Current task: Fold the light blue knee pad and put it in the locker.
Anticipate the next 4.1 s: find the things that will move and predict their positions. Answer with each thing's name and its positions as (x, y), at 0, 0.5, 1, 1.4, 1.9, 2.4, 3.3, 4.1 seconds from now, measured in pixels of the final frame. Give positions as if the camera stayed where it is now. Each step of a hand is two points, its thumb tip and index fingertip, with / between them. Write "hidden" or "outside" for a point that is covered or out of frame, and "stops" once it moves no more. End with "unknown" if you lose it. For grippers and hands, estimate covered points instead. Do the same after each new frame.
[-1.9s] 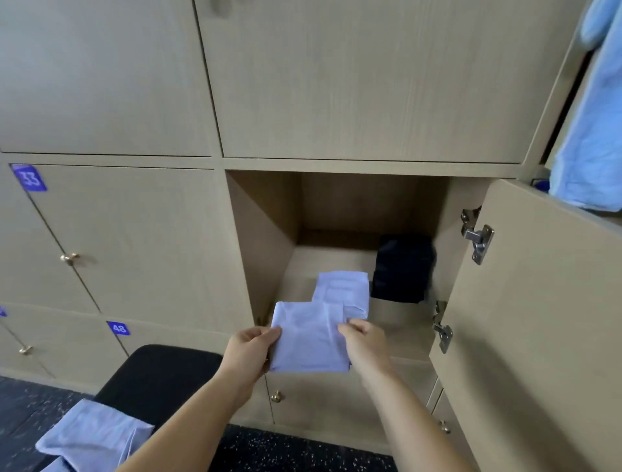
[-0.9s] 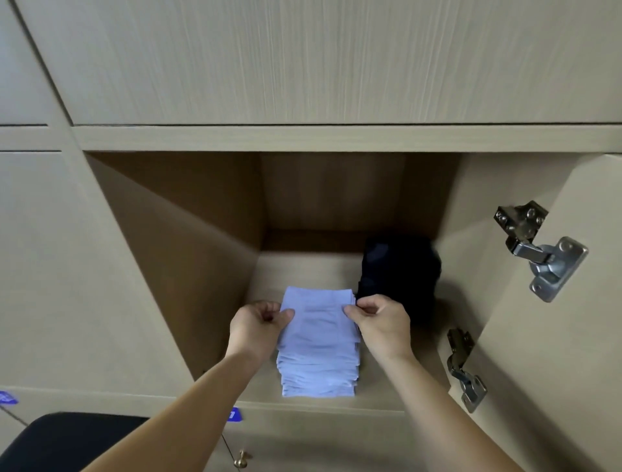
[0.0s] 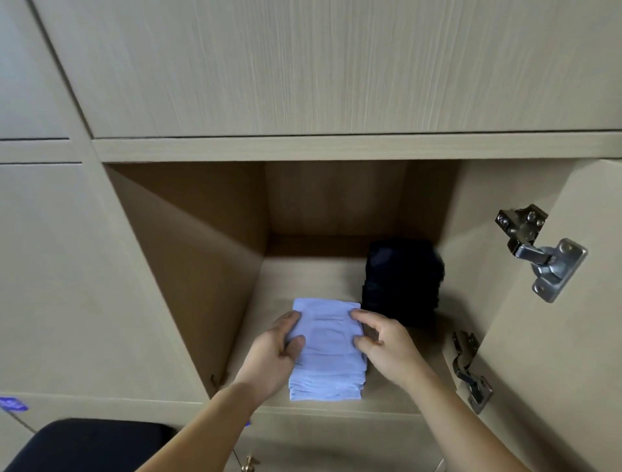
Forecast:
left hand: (299, 335)/(295, 308) (223, 384)/(193, 327) outside outside outside outside unknown
right hand: (357, 338)/(350, 309) (299, 363)/(306, 296) outside outside outside outside outside unknown

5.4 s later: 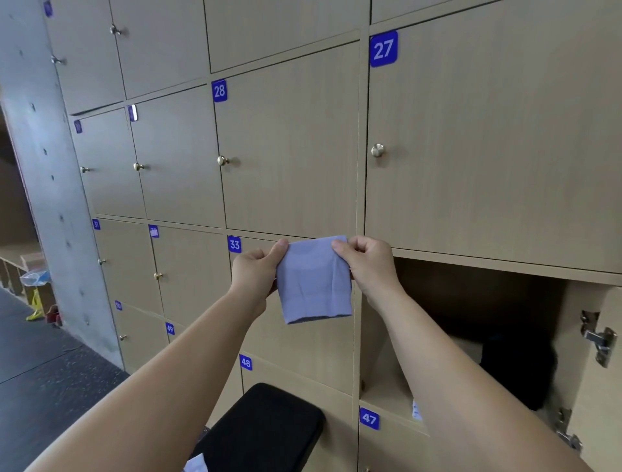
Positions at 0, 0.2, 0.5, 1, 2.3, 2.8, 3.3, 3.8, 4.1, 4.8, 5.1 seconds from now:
light blue knee pad: (315, 279) (318, 288) (327, 346) (360, 384) (445, 357) (446, 362) (447, 367) (442, 364) stops
left hand: (287, 239)/(280, 258) (291, 248)/(278, 272) (322, 311)/(306, 318) (349, 350)/(332, 375) (422, 346)/(416, 357) (426, 351)/(426, 355) (440, 360)/(435, 342) (435, 368)/(430, 352) (432, 352)/(422, 334) (330, 371)/(317, 342) (238, 428)/(226, 400)
right hand: (333, 242)/(344, 263) (339, 253)/(342, 266) (336, 305)/(349, 314) (368, 375)/(372, 374) (471, 358)/(469, 359) (470, 364)/(468, 362) (457, 366)/(461, 348) (458, 376)/(464, 362) (462, 354)/(467, 339) (369, 371)/(379, 339) (288, 424)/(299, 386)

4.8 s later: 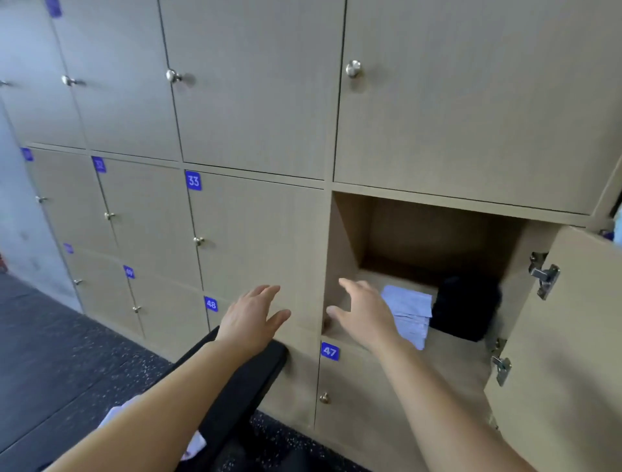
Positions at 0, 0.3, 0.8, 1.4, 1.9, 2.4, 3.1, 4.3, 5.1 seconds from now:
light blue knee pad: hidden (183, 429) (183, 429) (163, 427) (180, 436) (198, 351) (233, 266) (270, 227) (283, 255)
left hand: (289, 305)/(278, 279) (192, 359)/(180, 334) (110, 435)/(103, 414) (96, 445)/(97, 426) (118, 419)/(113, 402) (148, 359)/(141, 349) (179, 209)/(184, 238) (233, 187)/(239, 199) (250, 215)/(244, 237)
right hand: (328, 305)/(341, 276) (244, 355)/(257, 321) (174, 417)/(181, 400) (138, 415)/(145, 413) (155, 388)/(160, 399) (184, 323)/(190, 335) (244, 221)/(242, 235) (291, 189)/(298, 205) (303, 208)/(315, 232)

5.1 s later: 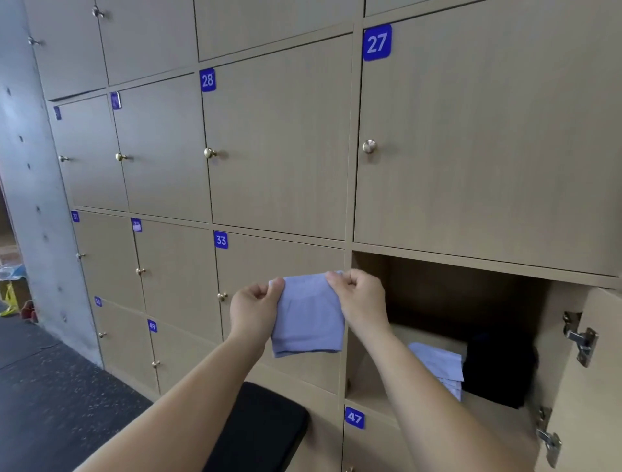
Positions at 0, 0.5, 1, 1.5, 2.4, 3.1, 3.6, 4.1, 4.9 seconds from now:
light blue knee pad: (308, 314) (329, 364) (353, 365) (377, 384) (435, 362) (431, 366) (432, 372) (433, 361) (433, 361)
left hand: (279, 281)/(273, 303) (313, 314)/(306, 332) (339, 332)/(321, 365) (366, 346)/(359, 379) (413, 341)/(406, 351) (414, 343)/(408, 343) (415, 361)/(420, 348) (407, 344)/(401, 329) (226, 421)/(222, 403)
right hand: (328, 274)/(341, 297) (332, 322)/(346, 314) (356, 332)/(365, 347) (405, 355)/(422, 382) (463, 355)/(470, 369) (459, 355)/(462, 352) (452, 374)/(453, 356) (465, 359)/(462, 343) (300, 409)/(300, 398)

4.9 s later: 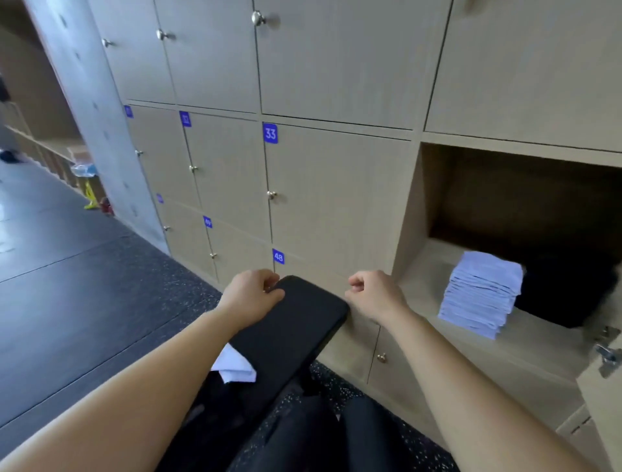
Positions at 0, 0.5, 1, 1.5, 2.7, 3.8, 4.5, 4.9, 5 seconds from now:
light blue knee pad: (233, 365) (233, 365) (212, 348) (206, 326) (308, 177) (333, 220) (367, 245) (403, 260) (414, 260)
left hand: (279, 291)/(275, 278) (186, 350)/(189, 343) (222, 368)/(225, 353) (238, 340)/(242, 327) (290, 94)/(303, 104) (288, 172)/(311, 185) (361, 212)/(341, 229) (383, 217)/(365, 238) (387, 217)/(372, 239)
right hand: (348, 290)/(348, 282) (255, 341)/(255, 333) (248, 370)/(251, 368) (237, 332)/(239, 331) (320, 191)/(315, 178) (364, 187)/(347, 177) (375, 234)/(380, 247) (411, 249)/(419, 255) (423, 251)/(424, 251)

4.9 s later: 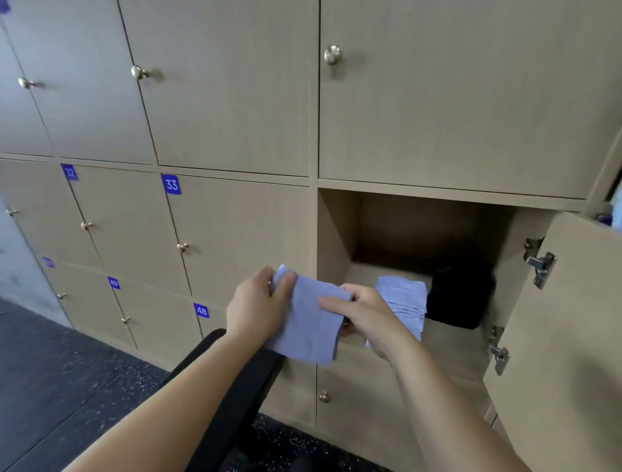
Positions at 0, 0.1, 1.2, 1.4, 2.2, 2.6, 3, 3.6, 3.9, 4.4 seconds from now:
light blue knee pad: (308, 317) (319, 314) (402, 276) (402, 278) (400, 293) (400, 298) (399, 288) stops
left hand: (288, 270)/(272, 295) (291, 270)/(282, 294) (386, 270)/(382, 277) (387, 272)/(382, 277) (382, 297)/(388, 280) (380, 302)/(383, 288) (390, 287)/(378, 267) (378, 346)/(359, 304) (377, 352)/(352, 309) (395, 352)/(371, 317)
right hand: (316, 302)/(326, 305) (329, 300)/(330, 300) (425, 272)/(428, 284) (423, 273)/(426, 284) (415, 299)/(417, 280) (417, 307)/(418, 289) (427, 292)/(430, 273) (426, 355)/(436, 312) (408, 338)/(426, 286) (401, 347)/(406, 295)

